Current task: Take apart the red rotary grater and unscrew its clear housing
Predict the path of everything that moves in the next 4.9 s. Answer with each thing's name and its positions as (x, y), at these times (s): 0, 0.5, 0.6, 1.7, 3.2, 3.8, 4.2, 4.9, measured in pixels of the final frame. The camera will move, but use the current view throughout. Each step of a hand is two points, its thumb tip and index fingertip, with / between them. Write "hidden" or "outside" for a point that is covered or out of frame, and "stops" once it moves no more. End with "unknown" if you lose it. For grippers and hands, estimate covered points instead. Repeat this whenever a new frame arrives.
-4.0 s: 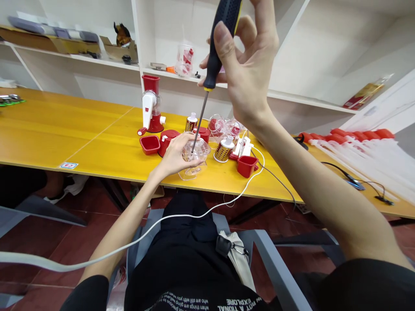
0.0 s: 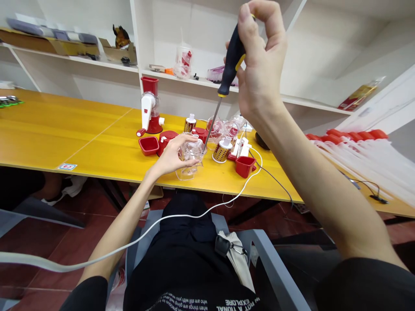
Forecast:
black and yellow screwdriver: (222, 95) (220, 95) (219, 95) (234, 78) (217, 86) (207, 85) (211, 86) (205, 85)
left hand: (200, 163)/(198, 143) (200, 162)/(198, 143) (200, 162)/(198, 143) (196, 159)/(192, 137) (201, 157)/(192, 138) (200, 153)/(189, 138) (200, 153)/(190, 137) (195, 156)/(190, 137)
right hand: (244, 16)/(242, 21) (239, 11)/(238, 16) (245, 9)/(236, 15) (259, 16)/outside (222, 38)/outside (203, 27)/(214, 31) (219, 36)/(234, 25) (212, 26)/(221, 26)

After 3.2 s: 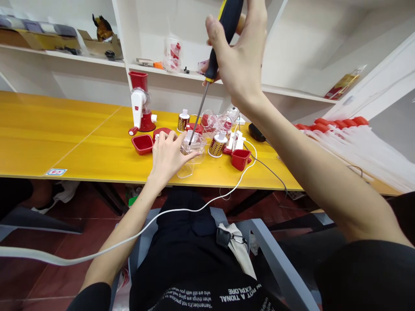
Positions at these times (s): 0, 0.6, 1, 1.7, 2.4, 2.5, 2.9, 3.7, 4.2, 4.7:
black and yellow screwdriver: (209, 79) (199, 78) (204, 79) (198, 78) stops
right hand: (212, 27)/outside (192, 14)/(204, 19) (209, 25)/(225, 12) (201, 14)/(211, 13) outside/(208, 3) outside outside outside outside outside

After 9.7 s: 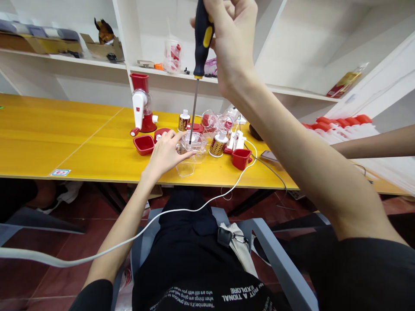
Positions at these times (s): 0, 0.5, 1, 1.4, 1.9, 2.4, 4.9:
black and yellow screwdriver: (198, 77) (200, 77) (201, 77) (201, 77) (203, 77) (202, 77) (183, 73)
left hand: (194, 152)/(188, 133) (194, 152)/(187, 133) (195, 152)/(188, 133) (195, 152)/(187, 133) (194, 152)/(187, 133) (193, 152)/(189, 134) (183, 133)/(182, 140)
right hand: outside outside outside outside outside outside (179, 4)/outside

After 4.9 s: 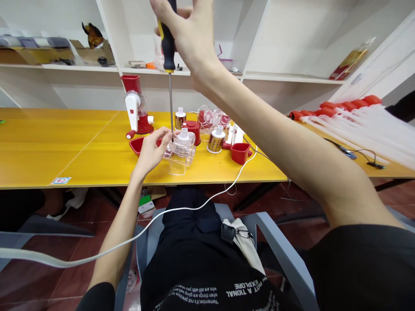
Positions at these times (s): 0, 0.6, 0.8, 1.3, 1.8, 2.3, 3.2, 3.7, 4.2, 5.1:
black and yellow screwdriver: (170, 71) (180, 73) (180, 71) (181, 63) (177, 69) (173, 72) (171, 72) (171, 71) (174, 71) (168, 71)
left hand: (174, 132)/(175, 140) (175, 136)/(177, 137) (175, 136)/(178, 137) (173, 138)/(180, 140) (184, 150)/(181, 141) stops
right hand: outside outside outside outside outside outside outside outside outside (154, 3)/outside

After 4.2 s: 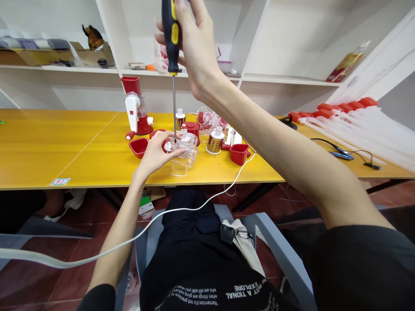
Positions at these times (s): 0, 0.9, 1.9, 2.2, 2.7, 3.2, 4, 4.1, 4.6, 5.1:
black and yellow screwdriver: (174, 73) (169, 74) (182, 74) (178, 75) (190, 77) (197, 66) (256, 130) (254, 129) (249, 131) (247, 128)
clear plastic grater housing: (182, 153) (182, 153) (182, 153) (183, 153) (183, 153) (182, 153) (185, 150) (185, 150) (179, 150) (172, 151)
left hand: (187, 149)/(180, 142) (187, 150)/(180, 142) (187, 149)/(180, 141) (186, 150)/(180, 141) (186, 151)/(180, 140) (186, 148)/(179, 140) (193, 148)/(180, 131) (191, 149)/(180, 131) (184, 152)/(178, 132) (181, 151)/(173, 131)
right hand: outside (155, 8)/outside (176, 1)/outside outside (193, 24)/(197, 4) (215, 2)/outside (296, 118)/(294, 125) (296, 118)/(293, 125) (284, 120)/(283, 124) (287, 113)/(285, 116)

